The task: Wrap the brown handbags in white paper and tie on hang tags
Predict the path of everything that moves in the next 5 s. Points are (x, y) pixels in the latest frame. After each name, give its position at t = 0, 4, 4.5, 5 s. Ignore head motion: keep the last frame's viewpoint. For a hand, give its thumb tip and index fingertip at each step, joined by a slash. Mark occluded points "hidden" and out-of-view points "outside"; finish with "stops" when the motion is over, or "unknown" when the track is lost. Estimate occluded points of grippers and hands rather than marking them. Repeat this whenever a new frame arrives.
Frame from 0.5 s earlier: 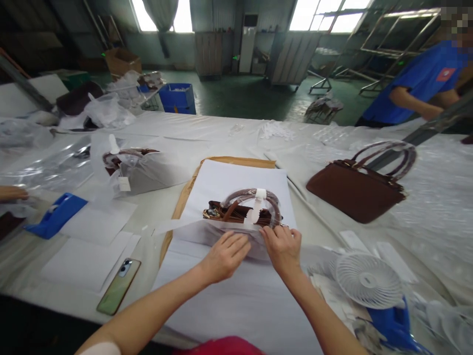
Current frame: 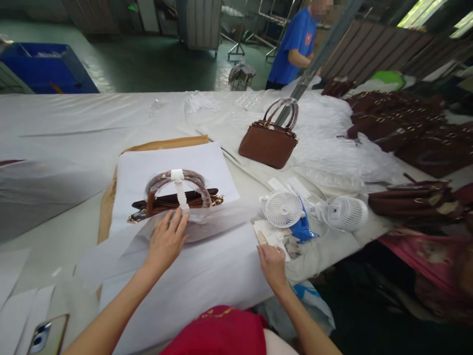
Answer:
white wrapping paper sheet: (148, 239) (191, 231) (188, 231) (181, 233)
left hand: (183, 232)/(187, 214) (182, 236)/(180, 217) (186, 230)/(180, 218) (177, 220)/(176, 215)

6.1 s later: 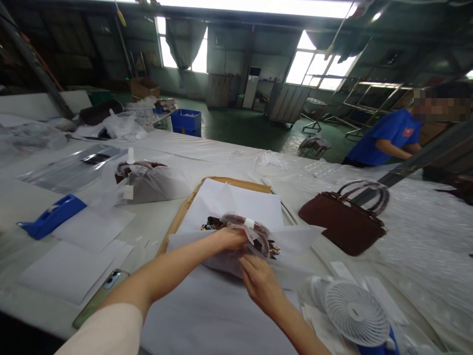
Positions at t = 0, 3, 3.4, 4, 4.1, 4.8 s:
left hand: (246, 244)/(254, 239) (239, 273)/(254, 264) (233, 267)/(246, 255) (229, 264)/(236, 256) (230, 262)/(238, 254) (242, 257)/(244, 251)

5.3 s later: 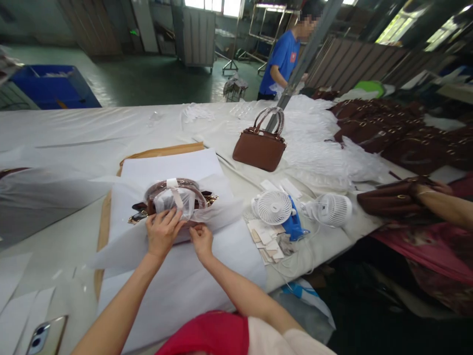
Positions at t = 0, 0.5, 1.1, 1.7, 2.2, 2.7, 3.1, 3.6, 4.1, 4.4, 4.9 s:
brown handbag: (174, 209) (172, 209) (180, 208) (177, 209) (177, 209) (177, 209) (177, 209) (177, 209) (174, 207) (178, 207) (182, 203)
white wrapping paper sheet: (177, 230) (180, 227) (188, 224) (182, 227) (182, 227) (182, 227) (182, 227) (182, 227) (179, 228) (181, 224) (181, 224)
pale pink hang tag: hidden hidden hidden hidden hidden hidden hidden hidden (179, 254) (149, 244) (150, 247)
white tag string: hidden hidden hidden hidden hidden (224, 257) (198, 241) (196, 231) (161, 230) (145, 219) (146, 217)
left hand: (183, 220)/(182, 211) (185, 220)/(183, 207) (186, 220)/(184, 208) (205, 264)/(207, 254) (208, 267)/(212, 260) (222, 246)/(228, 255) (204, 247)/(210, 253) (166, 241)/(158, 230) (149, 235)/(152, 233) (147, 216)/(140, 214) (147, 221)/(146, 217)
right hand: (191, 225)/(193, 228) (281, 246)/(277, 248) (261, 231)/(259, 229) (261, 235)/(257, 230) (261, 237)/(260, 237) (234, 263)/(222, 262) (216, 258)/(214, 253) (193, 241)/(194, 241) (166, 231)/(171, 229) (146, 220)/(153, 220) (144, 219)/(152, 219)

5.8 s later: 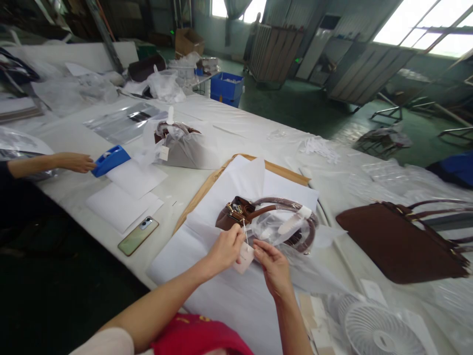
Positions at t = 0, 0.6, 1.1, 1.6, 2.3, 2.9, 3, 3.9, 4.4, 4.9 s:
pale pink hang tag: (244, 258) (243, 255) (249, 244) (247, 239) hidden hidden hidden hidden hidden hidden
white tag string: (245, 235) (245, 232) (245, 227) (252, 226) stops
left hand: (245, 233)/(244, 239) (245, 236)/(243, 241) (234, 223)/(233, 229) (248, 222)/(249, 220) (248, 224)/(250, 226) (248, 226)/(249, 230) (248, 227)/(249, 230) (248, 225)/(249, 229) (249, 226)/(249, 230) (253, 230)/(244, 226)
right hand: (255, 249)/(256, 240) (249, 251)/(244, 245) (260, 241)/(256, 240) (259, 234)/(259, 228) (254, 227)/(253, 226) (251, 227)/(249, 227) (251, 227)/(250, 227) (252, 226)/(251, 225) (251, 228)/(250, 226) (252, 231)/(250, 232)

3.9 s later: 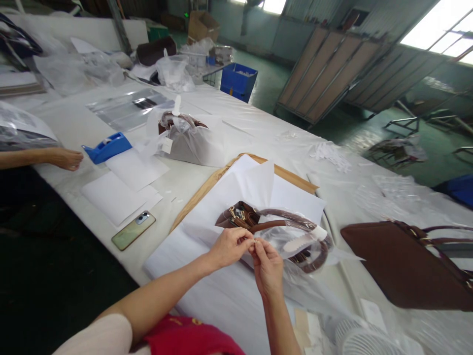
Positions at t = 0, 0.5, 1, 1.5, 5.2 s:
brown handbag: (404, 264) (404, 264) (404, 264) (404, 264) (440, 262)
left hand: (252, 240)/(253, 244) (253, 241)/(252, 245) (257, 246)/(247, 240) (260, 250)/(252, 242) unknown
right hand: (256, 242)/(254, 239) (254, 243)/(253, 240) (256, 248)/(253, 246) (259, 247)/(255, 245) outside

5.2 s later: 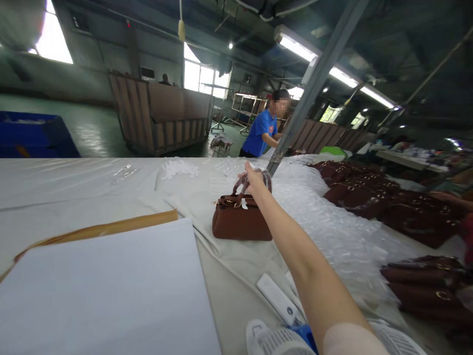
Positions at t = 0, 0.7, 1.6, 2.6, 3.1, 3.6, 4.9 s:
brown handbag: (242, 217) outside hidden hidden hidden outside outside
white wrapping paper sheet: (111, 296) (111, 296) (111, 296) (111, 296) (111, 296) (111, 296) outside
right hand: (246, 156)/(245, 168) (10, 292)/(96, 286) unknown

